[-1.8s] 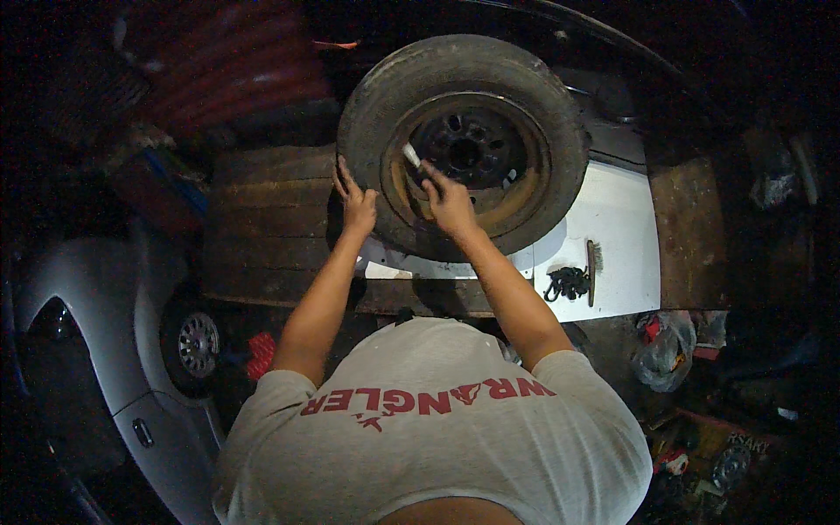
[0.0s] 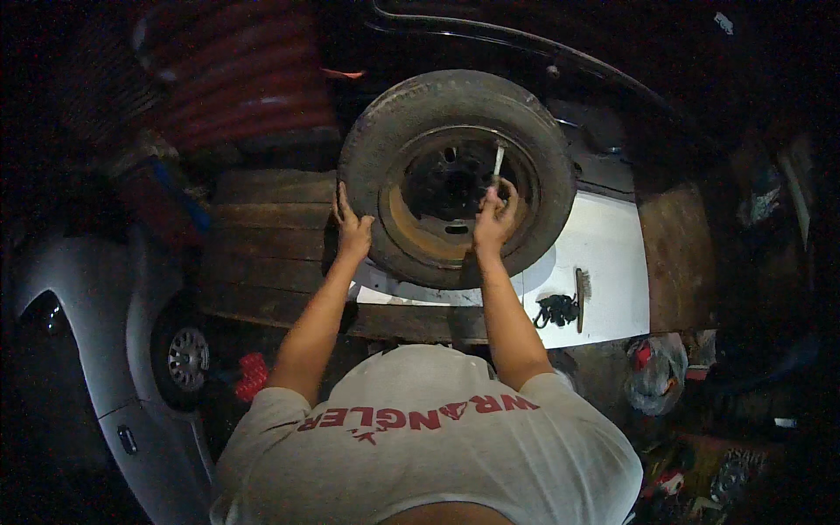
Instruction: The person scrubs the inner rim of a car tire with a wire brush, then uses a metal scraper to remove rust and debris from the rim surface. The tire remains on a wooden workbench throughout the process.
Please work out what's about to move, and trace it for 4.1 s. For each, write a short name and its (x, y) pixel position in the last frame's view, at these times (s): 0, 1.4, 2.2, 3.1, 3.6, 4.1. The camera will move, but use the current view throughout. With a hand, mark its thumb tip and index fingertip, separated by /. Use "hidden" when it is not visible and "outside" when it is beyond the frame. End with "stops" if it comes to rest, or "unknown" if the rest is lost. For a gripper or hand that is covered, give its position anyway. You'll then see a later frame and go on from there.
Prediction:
small brush with pale metal head and dark handle: (496, 176) (429, 263) (432, 268) (497, 276) (515, 260) (536, 222)
left hand: (368, 218)/(341, 185) (335, 203)/(336, 181) (354, 208)/(350, 190) (389, 229)/(333, 205) (384, 226)/(330, 208) (382, 223)/(327, 206)
right hand: (488, 189)/(497, 181) (429, 270)/(439, 259) (436, 278)/(449, 270) (495, 287)/(502, 279) (514, 274)/(520, 266) (536, 240)/(542, 229)

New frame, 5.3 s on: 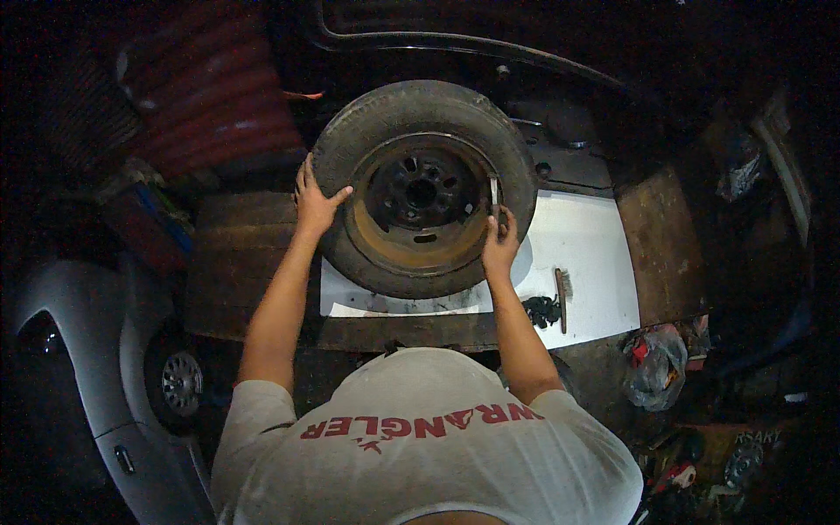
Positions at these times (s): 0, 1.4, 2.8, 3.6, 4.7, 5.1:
small brush with pale metal head and dark handle: (496, 205) (395, 184) (392, 250) (403, 260) (448, 279) (437, 276)
left hand: (351, 190)/(308, 153) (313, 191)/(316, 163) (333, 205)/(311, 166) (350, 217)/(305, 181) (360, 241)/(304, 217) (361, 240)/(307, 216)
right hand: (492, 215)/(500, 204) (396, 200)/(405, 187) (396, 254)/(400, 238) (408, 266)/(412, 252) (449, 286)/(454, 277) (442, 285)/(448, 278)

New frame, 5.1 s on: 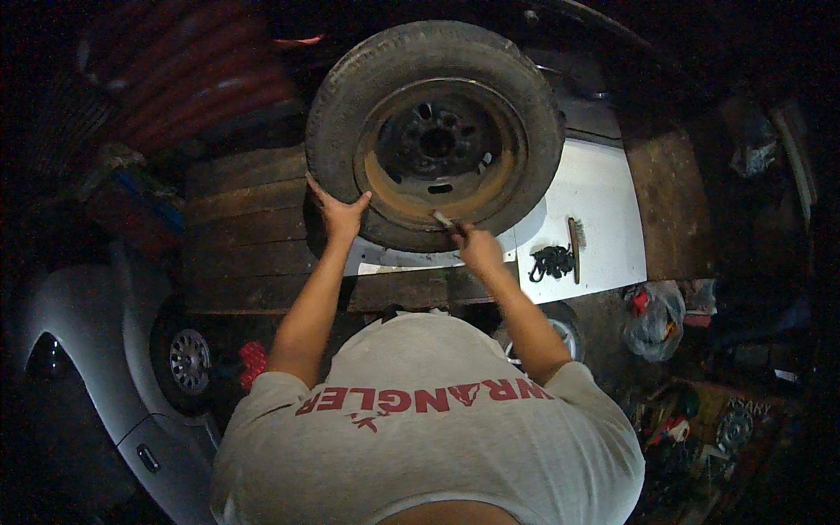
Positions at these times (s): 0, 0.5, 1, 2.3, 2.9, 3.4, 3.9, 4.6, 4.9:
small brush with pale metal head and dark handle: (451, 227) (461, 230) (469, 228) (505, 203) (490, 207) (475, 220) (474, 226) (494, 220) (472, 228)
left hand: (369, 193)/(307, 173) (369, 193)/(306, 173) (370, 192)/(306, 173) (373, 195)/(304, 187) (363, 198)/(301, 191) (362, 200)/(300, 192) (373, 193)/(309, 172) unknown
right hand: (458, 237)/(463, 228) (467, 237)/(471, 230) (473, 232)/(480, 227) (503, 215)/(505, 203) (490, 216)/(497, 202) (478, 232)/(482, 222) (474, 236)/(481, 227) (494, 231)/(500, 225) (472, 240)/(479, 230)

